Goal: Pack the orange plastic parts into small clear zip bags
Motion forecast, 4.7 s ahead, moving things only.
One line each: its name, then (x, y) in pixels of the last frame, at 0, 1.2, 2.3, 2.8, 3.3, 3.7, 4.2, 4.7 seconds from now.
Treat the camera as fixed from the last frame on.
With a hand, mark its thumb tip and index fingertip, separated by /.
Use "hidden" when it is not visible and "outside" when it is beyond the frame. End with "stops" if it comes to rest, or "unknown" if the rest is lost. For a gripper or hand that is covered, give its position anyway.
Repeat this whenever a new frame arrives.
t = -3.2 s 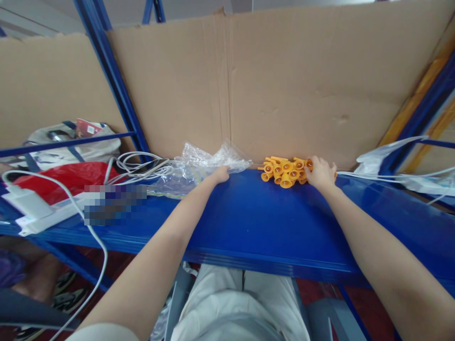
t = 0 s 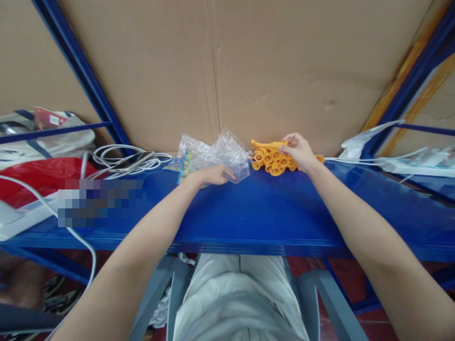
clear zip bag with colorful header: (213, 169) (205, 173) (203, 173) (202, 174) (204, 173) (217, 172) (223, 175) (222, 171)
orange plastic part: (270, 144) (256, 165) (254, 171) (253, 172) (252, 172) (249, 174) (243, 178) (243, 170)
left hand: (226, 179)/(235, 181) (232, 180)/(237, 179) (228, 178)/(241, 179) (233, 181)/(239, 183) (231, 174)/(236, 174) (241, 171)/(245, 173) (223, 157)/(228, 148) (203, 165)/(205, 166)
right hand: (277, 146)/(281, 140) (263, 165)/(266, 158) (263, 172)/(262, 167) (263, 174)/(258, 172) (260, 172)/(255, 170) (254, 178)/(248, 173) (252, 180)/(248, 177) (252, 174)/(248, 172)

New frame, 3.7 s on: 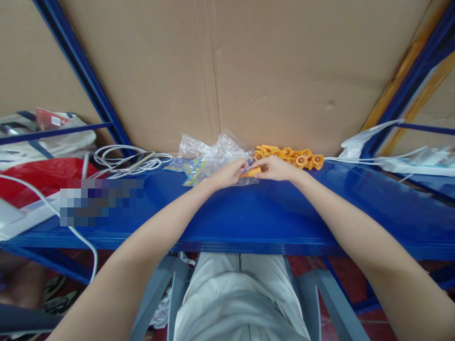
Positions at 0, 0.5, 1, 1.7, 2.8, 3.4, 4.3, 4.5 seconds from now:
clear zip bag with colorful header: (217, 172) (223, 175) (222, 171) (230, 171) hidden (232, 170) stops
orange plastic part: (249, 173) (243, 177) (243, 170) (238, 173) (231, 177) (222, 176) stops
left hand: (241, 171)/(245, 172) (223, 157)/(228, 148) (203, 165)/(205, 166) (216, 166)/(220, 164) unknown
right hand: (253, 177)/(248, 173) (252, 180)/(247, 177) (252, 174)/(248, 172) (250, 175)/(246, 171) (245, 182)/(240, 177) (257, 164)/(251, 164) unknown

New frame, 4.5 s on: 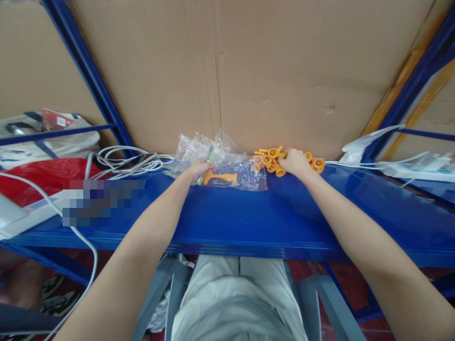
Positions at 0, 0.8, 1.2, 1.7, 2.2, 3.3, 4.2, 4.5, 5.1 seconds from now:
clear zip bag with colorful header: (233, 175) (230, 175) (231, 179) (234, 179) (244, 185) (241, 183) (242, 183) (241, 181) (237, 179)
orange plastic part: (220, 176) (217, 176) (220, 181) (223, 184) (234, 190) (230, 187) (232, 189) (227, 188) (227, 188)
orange plastic part: hidden (263, 169) (254, 171) (245, 174) (242, 180) (239, 175) (239, 174) (235, 174) (235, 174)
left hand: (214, 168)/(214, 169) (210, 168)/(211, 169) (214, 173)/(214, 174) (220, 173)/(217, 174) (226, 175)/(224, 178) (236, 172)/(241, 170) (240, 172)/(238, 170) (237, 170)/(235, 168) (233, 170)/(231, 167)
right hand: (280, 158)/(281, 158) (265, 163)/(273, 165) (259, 168)/(257, 168) (254, 176)/(253, 173) (250, 183)/(250, 182) (247, 180)/(247, 175) (249, 188)/(243, 186) (278, 160)/(271, 161) (267, 171)/(269, 164)

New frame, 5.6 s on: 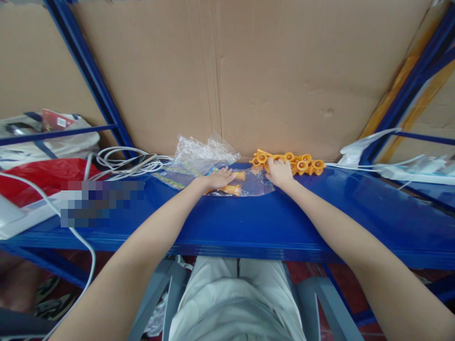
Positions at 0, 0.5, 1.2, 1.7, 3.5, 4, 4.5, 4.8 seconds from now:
orange plastic part: hidden (287, 152) (287, 141) (283, 184) (260, 178) (252, 178) (246, 177) (243, 176)
left hand: (236, 175)/(232, 170) (236, 176)/(232, 170) (236, 177)/(231, 170) (236, 177)/(231, 171) (237, 170)/(235, 180) (236, 168)/(240, 169) (231, 166)/(233, 164) (236, 171)/(235, 166)
right hand: (268, 173)/(268, 163) (282, 151)/(283, 142) (277, 143)/(283, 129) (269, 174)/(268, 162) (265, 179)/(266, 182) (260, 184)/(250, 179) (261, 183)/(259, 187) (258, 186)/(249, 184)

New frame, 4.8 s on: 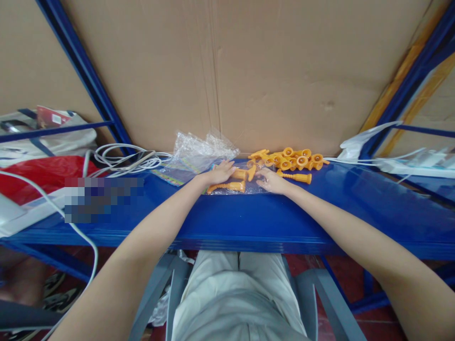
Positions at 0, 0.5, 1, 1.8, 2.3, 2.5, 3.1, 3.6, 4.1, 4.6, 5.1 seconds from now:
orange plastic part: (296, 176) (290, 175) (289, 174) (263, 173) (260, 171) (256, 174) (250, 177) (239, 177) (235, 175) hidden hidden
right hand: (257, 181)/(249, 179) (284, 176)/(281, 175) (282, 165)/(275, 147) (273, 169)/(271, 162) (270, 171)/(263, 164) (266, 173)/(261, 165) (261, 173)/(264, 164) (256, 179)/(257, 175) (244, 176)/(249, 176) (254, 176)/(256, 178) (269, 158)/(266, 160)

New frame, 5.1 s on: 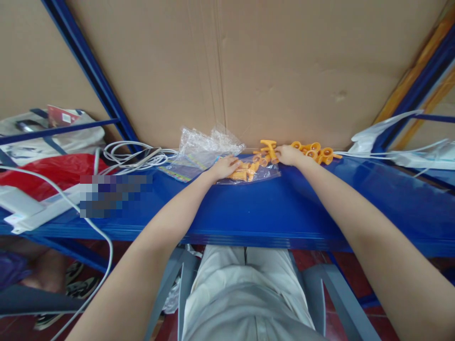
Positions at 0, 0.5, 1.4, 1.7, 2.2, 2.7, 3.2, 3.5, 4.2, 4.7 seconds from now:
orange plastic part: hidden (291, 145) (289, 141) (285, 158) (277, 169) (275, 164) (279, 168) (270, 170) (263, 168) (262, 168)
left hand: (239, 162)/(239, 160) (239, 162)/(240, 161) (239, 162)/(239, 161) (238, 162)/(239, 161) (239, 162)/(240, 161) (239, 162)/(239, 160) (239, 160)/(239, 159) (241, 160)/(241, 158) (249, 163)/(252, 164) (249, 160)/(251, 162)
right hand: (276, 153)/(273, 155) (280, 155)/(280, 151) (281, 148)/(286, 136) (279, 164)/(279, 158) (275, 171)/(282, 175) (284, 165)/(281, 167) (287, 169)/(287, 168) (277, 170)/(275, 172) (266, 170)/(268, 169) (266, 169)/(266, 169)

